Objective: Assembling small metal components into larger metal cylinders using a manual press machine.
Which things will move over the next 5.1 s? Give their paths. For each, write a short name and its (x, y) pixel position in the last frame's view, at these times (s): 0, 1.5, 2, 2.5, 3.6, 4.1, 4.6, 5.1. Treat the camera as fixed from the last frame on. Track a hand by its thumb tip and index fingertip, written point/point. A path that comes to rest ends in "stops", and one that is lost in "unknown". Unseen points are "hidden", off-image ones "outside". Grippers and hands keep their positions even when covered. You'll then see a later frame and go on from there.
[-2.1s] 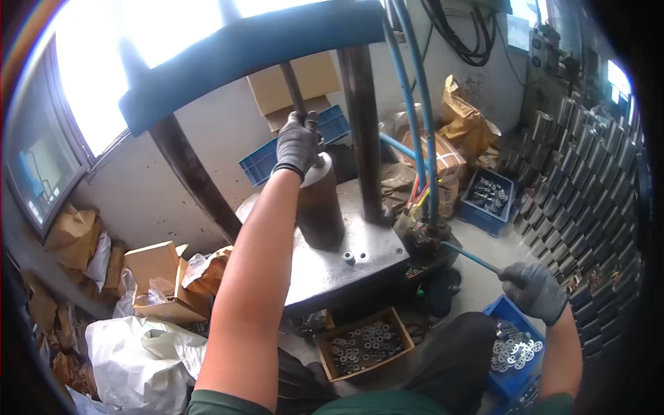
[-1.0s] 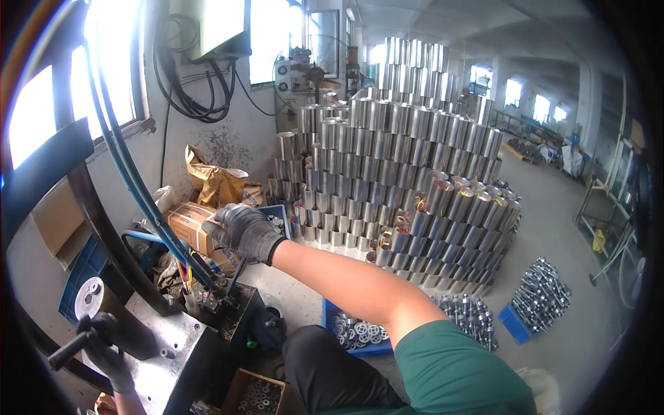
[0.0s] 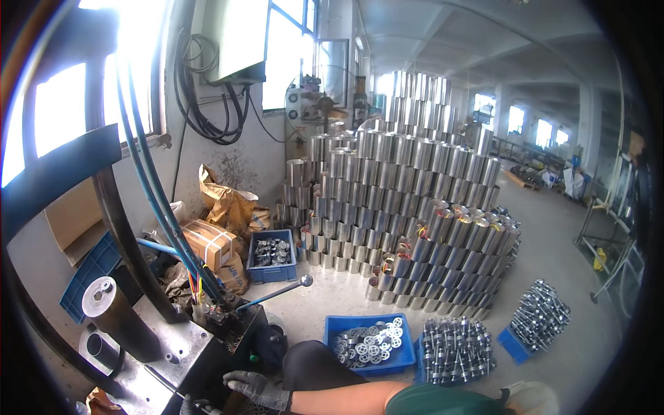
steel shaft with fitted disc: (187, 398) (359, 341) (462, 363) (458, 364) (461, 364) (457, 367) hidden hidden
left hand: (186, 393)/(202, 402) outside outside outside outside outside outside (217, 408)/(209, 399)
right hand: (230, 383)/(224, 378) (359, 348)/(358, 354) (465, 363)/(461, 357) (459, 360)/(463, 353) (453, 371)/(467, 373) (453, 372)/(464, 374) (452, 368)/(472, 368) (415, 326)/(413, 326)

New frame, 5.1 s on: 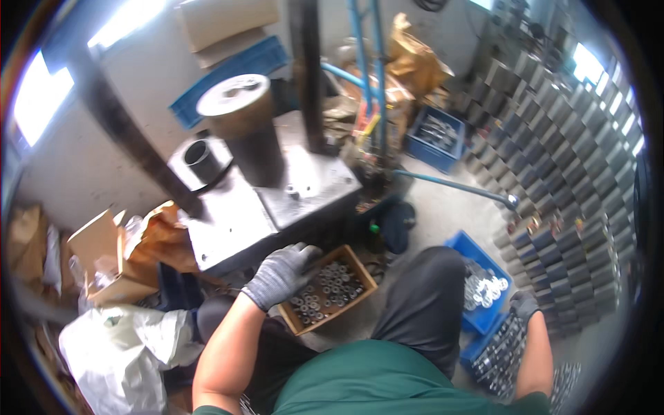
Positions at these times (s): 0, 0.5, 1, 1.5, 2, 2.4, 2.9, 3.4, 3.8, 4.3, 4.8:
steel shaft with collar: hidden hidden hidden hidden hidden hidden hidden (253, 362) (176, 257) (276, 183) (305, 182)
left hand: (316, 267)/(313, 252) (223, 348)/(220, 344) (304, 387)/(299, 388) (295, 378)/(289, 377) (296, 380)/(293, 377) (296, 376)/(294, 372) (300, 374)/(299, 374) (252, 355)/(249, 353) (171, 258)/(164, 251) (272, 178)/(266, 167) (312, 203)/(306, 196)
right hand: (512, 304)/(510, 303) (401, 224)/(397, 221) (394, 222)/(390, 223) (400, 216)/(398, 216) (401, 218)/(399, 219) (401, 220)/(399, 220) (364, 220)/(360, 214) (307, 194)/(304, 171) (316, 172)/(314, 156) (323, 175)/(322, 166) (344, 162)/(338, 156)

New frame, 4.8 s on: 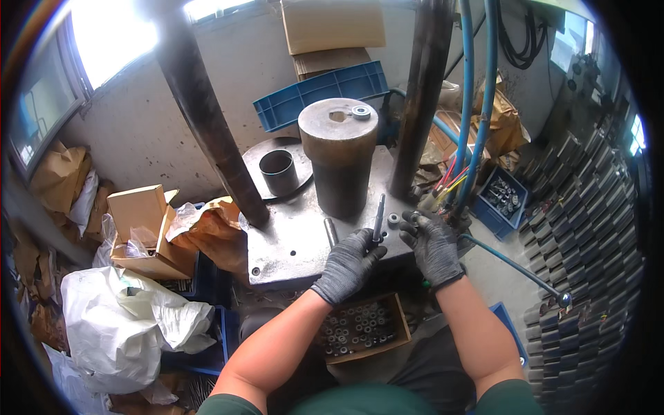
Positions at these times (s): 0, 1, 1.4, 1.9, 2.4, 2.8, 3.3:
steel shaft with collar: (377, 226) (401, 250) (399, 250) (400, 245) (425, 218) (429, 211) (476, 294)
left hand: (378, 249)/(374, 239) (400, 279)/(394, 266) (394, 275)/(391, 259) (394, 276)/(391, 258) (379, 254)/(372, 241) (345, 231)/(339, 222) (315, 222)/(311, 215)
right hand: (420, 217)/(415, 209) (411, 231)/(398, 229) (405, 236)/(396, 230) (405, 235)/(393, 232) (428, 210)/(423, 200) (414, 211)/(413, 210) (475, 297)/(477, 294)

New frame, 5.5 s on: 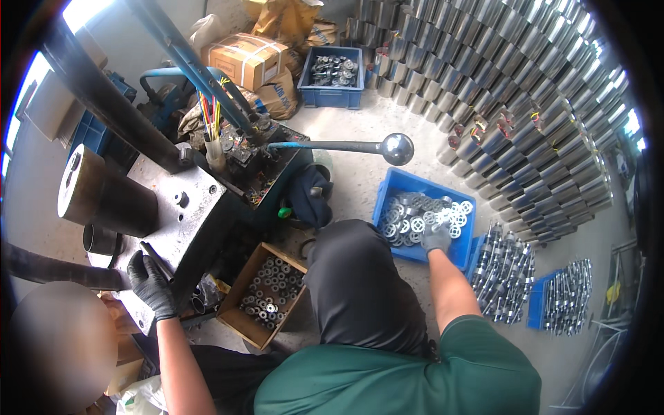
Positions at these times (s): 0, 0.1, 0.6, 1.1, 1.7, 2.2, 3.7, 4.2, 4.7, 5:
steel shaft with collar: hidden hidden hidden (405, 194) (269, 203) (230, 238) (220, 229) (227, 224) (229, 225) (213, 241)
slotted metal disc: hidden hidden hidden hidden (262, 244) (214, 267) (215, 277) (220, 272) (220, 269) (218, 280)
pair of slotted metal discs: hidden hidden hidden hidden (263, 204) (224, 248) (131, 272) (127, 284) (123, 279) (130, 268)
left hand: (141, 260)/(136, 254) (135, 266)/(131, 260) (143, 263)/(138, 258) (146, 254)/(142, 250) (199, 248)/(204, 239) (194, 259)/(201, 255) (120, 281)/(120, 282) (118, 296)/(116, 294) (113, 297)/(103, 296) (217, 283)/(200, 263)
right hand: (424, 226)/(429, 228) (420, 219)/(425, 224) (413, 216)/(421, 217) (405, 200)/(417, 192) (257, 221)/(238, 195) (202, 264)/(196, 236) (202, 261)/(190, 254) (207, 255)/(198, 251) (200, 248)/(199, 247) (197, 271)/(202, 250)

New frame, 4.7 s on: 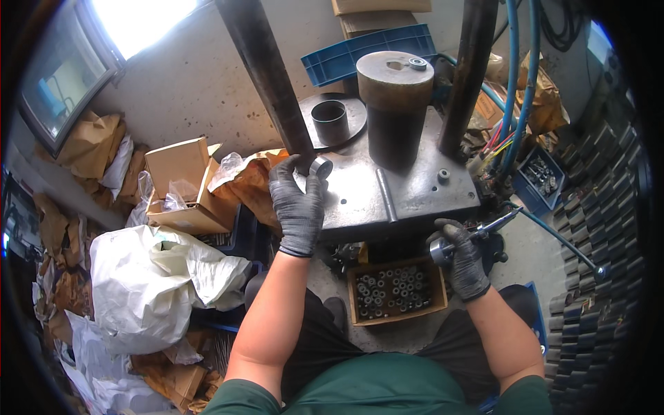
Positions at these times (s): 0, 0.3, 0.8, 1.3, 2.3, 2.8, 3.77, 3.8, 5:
blue press lever with steel ball knob: (562, 240) (562, 240) (562, 240) (543, 225) (539, 229) (539, 231) (538, 247) stops
steel shaft with collar: (481, 232) (455, 229) (411, 261) (406, 238) (358, 70) (371, 26) (392, 16) (390, 15) (396, 16)
slotted metal disc: (440, 251) (427, 256) (426, 302) (423, 277) (391, 104) (383, 68) (402, 67) (401, 66) hidden
pair of slotted metal discs: (320, 170) (336, 171) (336, 171) (336, 171) (336, 171) (336, 171) hidden hidden hidden
left hand: (319, 176)/(307, 163) (425, 258)/(424, 232) (430, 284)/(427, 280) (425, 254)/(425, 260) (391, 89)/(389, 87) (383, 43)/(381, 46) (406, 38)/(398, 35) stops
right hand: (447, 226)/(437, 223) (428, 237)/(427, 224) (467, 248)/(456, 228) (563, 226)/(564, 219) (561, 250)/(556, 239) (560, 254)/(554, 240) (549, 296)/(547, 284) (547, 300)/(544, 289) (544, 302)/(549, 300)

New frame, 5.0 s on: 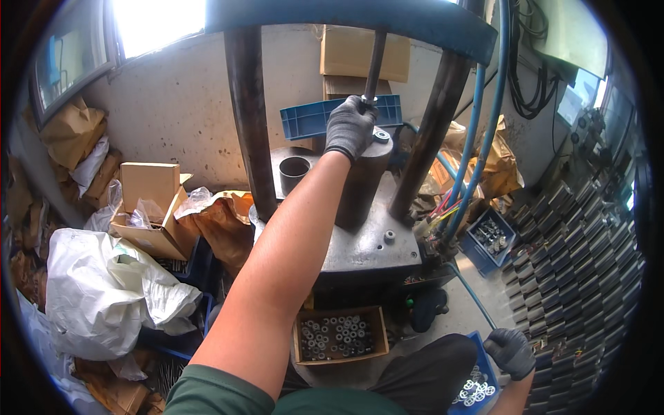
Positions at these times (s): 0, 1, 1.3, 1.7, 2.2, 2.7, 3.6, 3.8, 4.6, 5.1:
blue press lever with steel ball knob: (476, 301) (489, 291) (478, 302) (482, 297) (482, 298) (482, 298) (483, 294) (486, 293) (499, 241) (507, 255)
left hand: (374, 107)/(366, 107) (364, 99)/(365, 99) (368, 98)/(371, 101) (365, 102)/(370, 104) (362, 103)/(368, 103) (360, 104)/(368, 104) (361, 104)/(369, 105) (361, 104)/(369, 104) (355, 99)/(353, 91) (396, 248)/(402, 229)
right hand: (485, 345)/(490, 343) (515, 313)/(511, 299) (485, 353)/(487, 349) (495, 338)/(494, 330) (493, 341)/(491, 336) (495, 338)/(491, 333) (503, 327)/(498, 320) (512, 315)/(508, 308) (535, 188)/(534, 181) (541, 216)/(541, 205)

